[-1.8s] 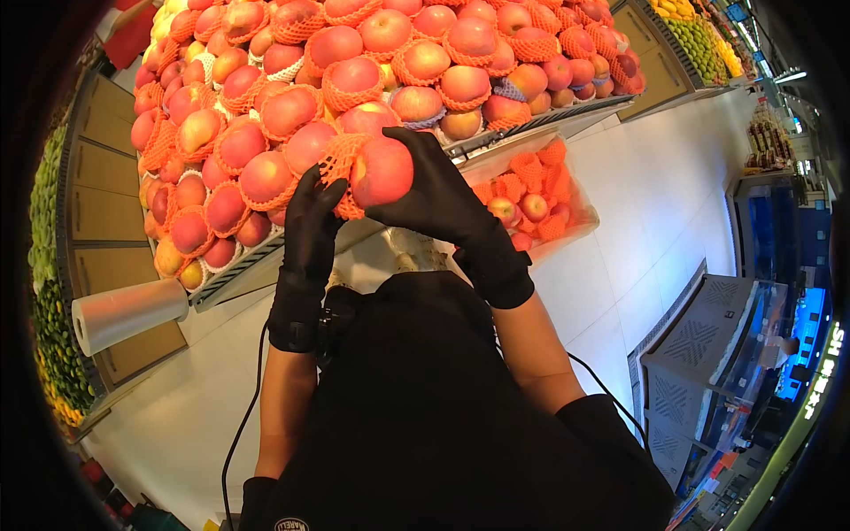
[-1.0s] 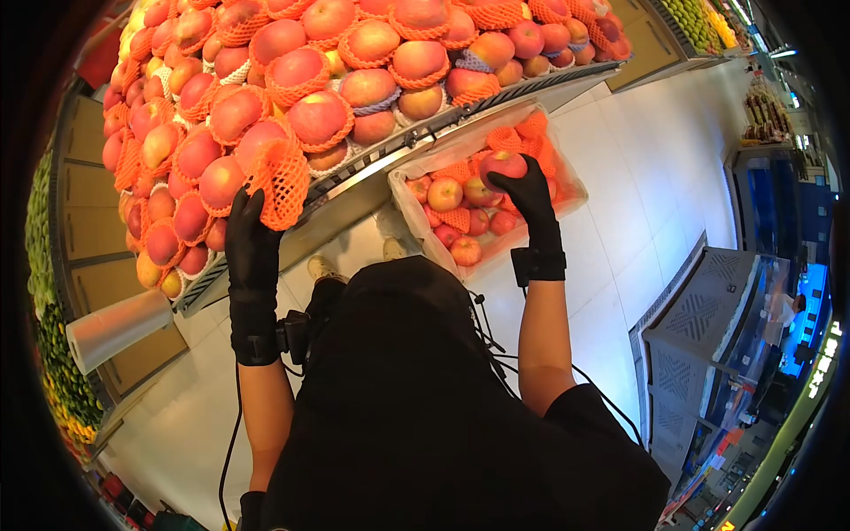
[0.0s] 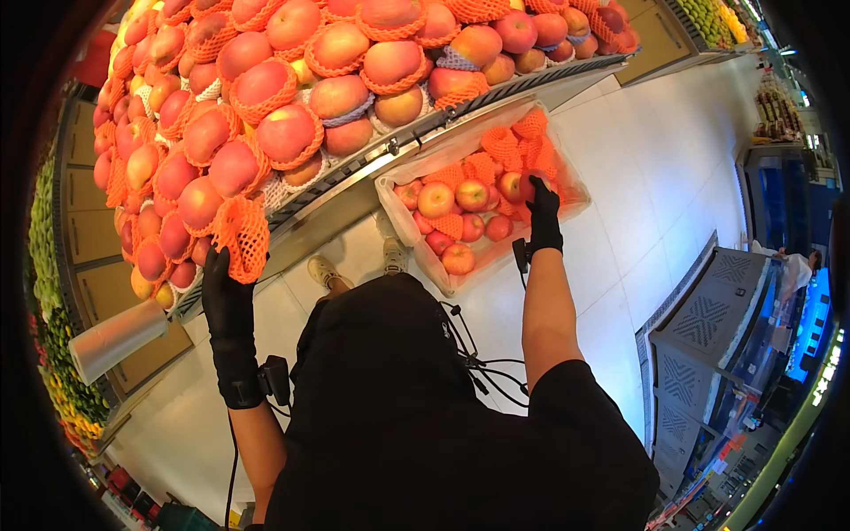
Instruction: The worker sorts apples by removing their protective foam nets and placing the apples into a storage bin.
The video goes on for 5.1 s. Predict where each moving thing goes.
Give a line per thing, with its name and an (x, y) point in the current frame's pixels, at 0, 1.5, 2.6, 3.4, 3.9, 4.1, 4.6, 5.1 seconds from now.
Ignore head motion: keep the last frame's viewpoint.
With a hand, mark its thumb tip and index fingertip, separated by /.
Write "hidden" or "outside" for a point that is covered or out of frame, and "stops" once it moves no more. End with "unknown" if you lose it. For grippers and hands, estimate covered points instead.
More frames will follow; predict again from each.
red apple: (527, 190) (549, 173) hidden hidden hidden hidden hidden hidden
orange foam net: (242, 236) (360, 223) hidden hidden hidden hidden hidden hidden
left hand: (222, 251)/(233, 230) (346, 220)/(352, 202) (252, 256)/(264, 244) (226, 259)/(240, 250) (151, 245)/(165, 235) (138, 250)/(148, 238) (115, 269)/(120, 257) (108, 273)/(112, 260)
right hand: (533, 174)/(537, 181) (441, 200)/(433, 192) (522, 162)/(537, 149) (461, 165)/(465, 157) (391, 165)/(399, 172) (355, 147)/(368, 167) (254, 159)/(256, 164) (154, 188)/(155, 174)

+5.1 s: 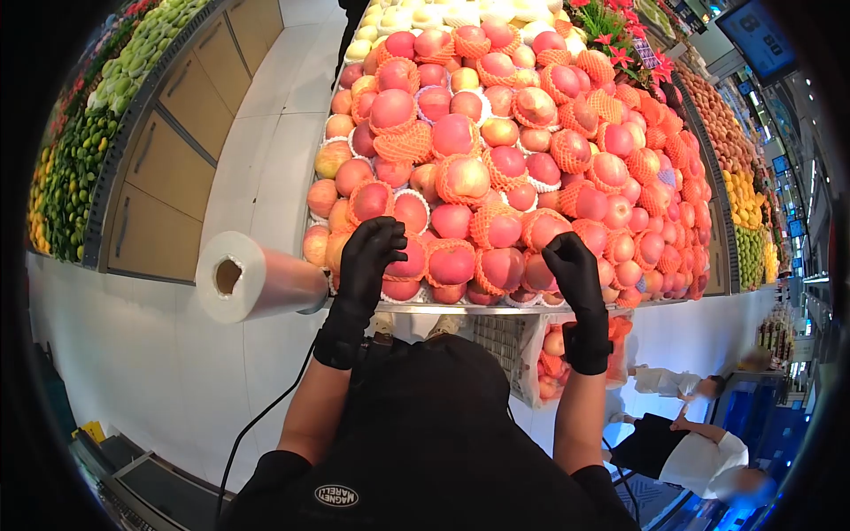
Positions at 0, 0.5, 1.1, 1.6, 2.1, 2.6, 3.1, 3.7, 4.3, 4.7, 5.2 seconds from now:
red-yellow apple: (465, 177) (466, 178) (459, 179) (464, 192) (452, 222) (465, 231) (456, 232) (463, 232) (460, 245) (465, 258) (483, 273)
orange foam net: (460, 194) (451, 182) (448, 181) (448, 192) (434, 213) (460, 216) (436, 223) (452, 222) (438, 235) (443, 245) (458, 261)
left hand: (384, 232)/(393, 222) (365, 238)/(377, 229) (362, 241)/(374, 230) (388, 228)/(397, 205) (438, 236)/(428, 202) (445, 254)/(436, 198) (423, 214)/(438, 201) (446, 256)/(442, 195) (443, 247)/(443, 217) (442, 267)/(446, 217) (465, 276)/(471, 231)
right hand: (545, 252)/(553, 244) (468, 208)/(475, 151) (456, 189)/(452, 154) (464, 211)/(457, 165) (446, 264)/(479, 188) (472, 241)/(495, 205) (435, 257)/(486, 198) (460, 259)/(488, 212) (455, 276)/(487, 224) (459, 278)/(479, 242) (468, 292)/(496, 256)

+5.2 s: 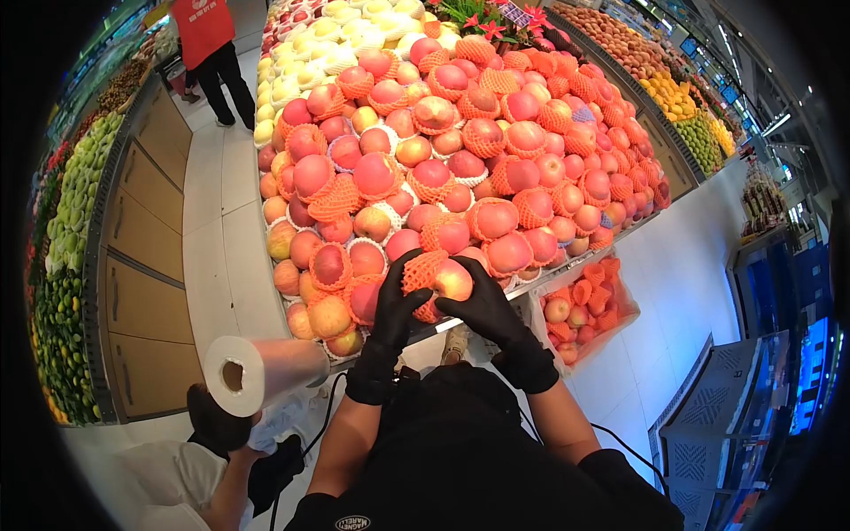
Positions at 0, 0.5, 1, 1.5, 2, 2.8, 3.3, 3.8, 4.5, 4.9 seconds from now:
red-yellow apple: (446, 281) (481, 275) (539, 272) (605, 305) (607, 337) (594, 327) (583, 291) (573, 295) stops
orange foam net: (422, 281) (524, 264) (605, 259) (627, 262) (620, 268) (590, 287) (574, 294) (600, 295) (674, 327) (685, 325)
left hand: (430, 292)/(418, 251) (455, 275)/(457, 249) (506, 258)/(507, 247) (543, 241)/(549, 242) (560, 248)/(559, 247) (553, 269)/(549, 268) (546, 278)/(541, 274) (567, 280)/(559, 276) (607, 317)/(600, 303) (581, 300)/(574, 288)
right hand: (439, 303)/(450, 263) (477, 291)/(486, 255) (543, 291)/(554, 253) (603, 313)/(614, 299) (605, 346)/(612, 335) (593, 331)/(600, 328) (580, 291)/(592, 291) (583, 304)/(589, 300) (610, 320)/(604, 315) (627, 323)/(630, 316)

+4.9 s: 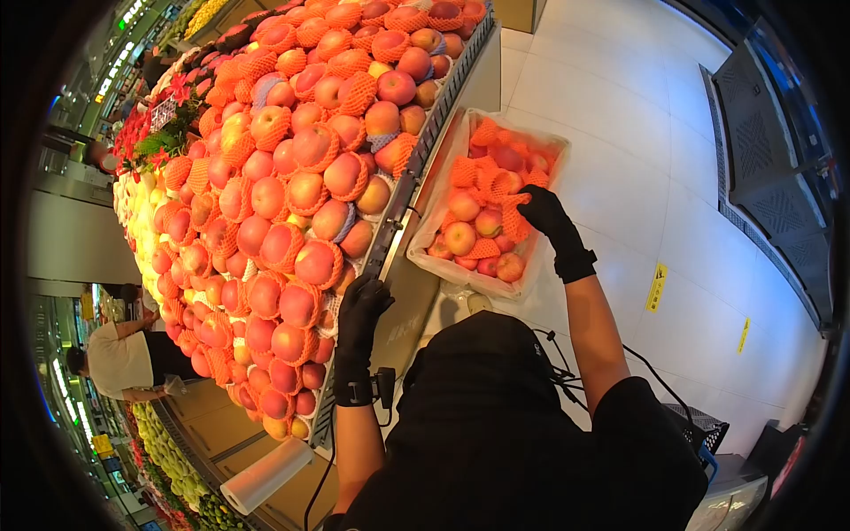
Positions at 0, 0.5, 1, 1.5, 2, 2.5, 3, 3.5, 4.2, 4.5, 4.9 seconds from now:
orange foam net: (515, 215) (480, 189) (480, 189) hidden hidden hidden hidden hidden hidden hidden hidden
left hand: (373, 290)/(370, 274) (347, 296)/(346, 284) (331, 307)/(336, 297) (309, 328)/(316, 317) (283, 362)/(288, 350) (244, 394)/(249, 384) (238, 416)/(240, 406) (240, 424)/(241, 414) stops
right hand: (517, 206)/(518, 191) (530, 202)/(537, 195) (505, 223)/(509, 225) (477, 220)/(479, 220) (425, 226)/(433, 228) (380, 230)/(375, 231) (334, 259)/(339, 262) (259, 304)/(270, 308) (226, 391)/(210, 375) (232, 380)/(221, 369) (225, 387)/(225, 376)

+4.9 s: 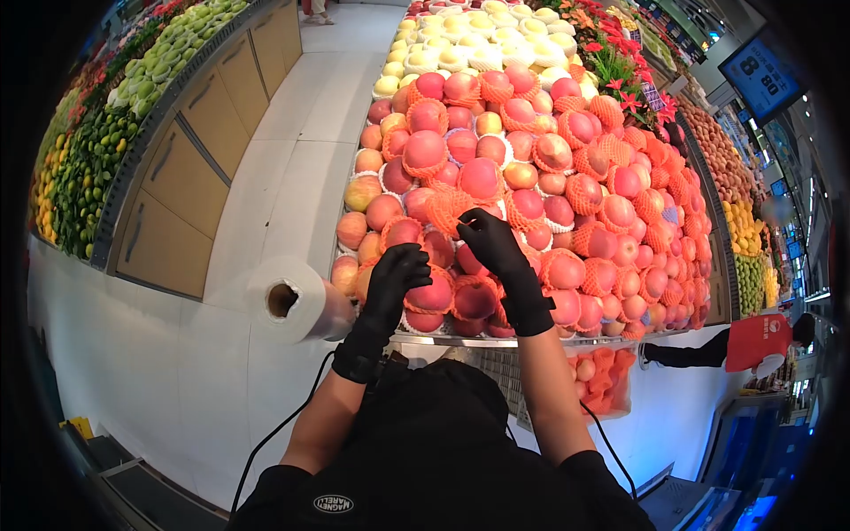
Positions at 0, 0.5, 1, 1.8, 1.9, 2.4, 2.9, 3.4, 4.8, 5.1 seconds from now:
orange foam net: (449, 211) (458, 259) (466, 272) (521, 301) (533, 309) (597, 349) (608, 394) (607, 397) hidden hidden
left hand: (411, 257)/(416, 248) (446, 269)/(444, 251) (448, 270)/(448, 267) (493, 284)/(499, 285) (501, 287)/(507, 289) (554, 313)/(554, 312) (586, 333)/(582, 333) (579, 346)/(574, 343) (509, 336)/(506, 329) (490, 314)/(490, 306)
right hand: (458, 227)/(462, 220) (462, 284)/(460, 279) (478, 294)/(503, 250) (535, 305)/(541, 288) (552, 309)/(555, 294) (608, 349)/(611, 342) (612, 396)/(619, 394) (623, 390)/(631, 391) (605, 353)/(601, 351) (606, 347)/(601, 339)

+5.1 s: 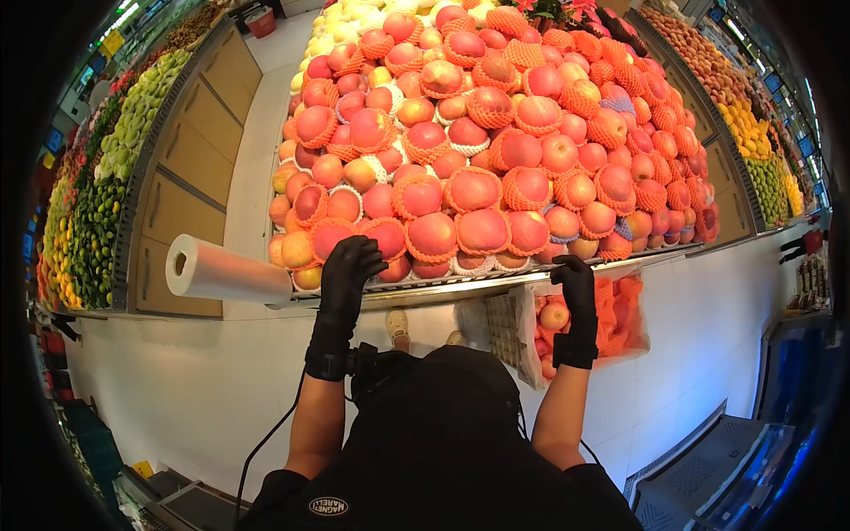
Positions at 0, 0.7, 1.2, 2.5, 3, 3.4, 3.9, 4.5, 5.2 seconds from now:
red apple in orange foam net: (369, 130) (369, 130) (369, 130) (369, 130) (363, 130) (364, 130) (364, 123) (328, 163) (351, 184)
left hand: (352, 245)/(364, 240) (300, 219)/(311, 211) (295, 205)/(302, 199) (284, 212)/(291, 205) (280, 213)/(286, 207) (277, 212)/(285, 206) (277, 215)/(284, 208) (308, 204)/(310, 184) (324, 203)/(321, 182)
right hand: (561, 270)/(555, 261) (466, 211)/(454, 204) (422, 193)/(419, 193) (357, 153)/(348, 114) (360, 152)/(349, 109) (360, 150)/(350, 111) (356, 141)/(351, 106) (309, 185)/(315, 140) (333, 208)/(361, 159)

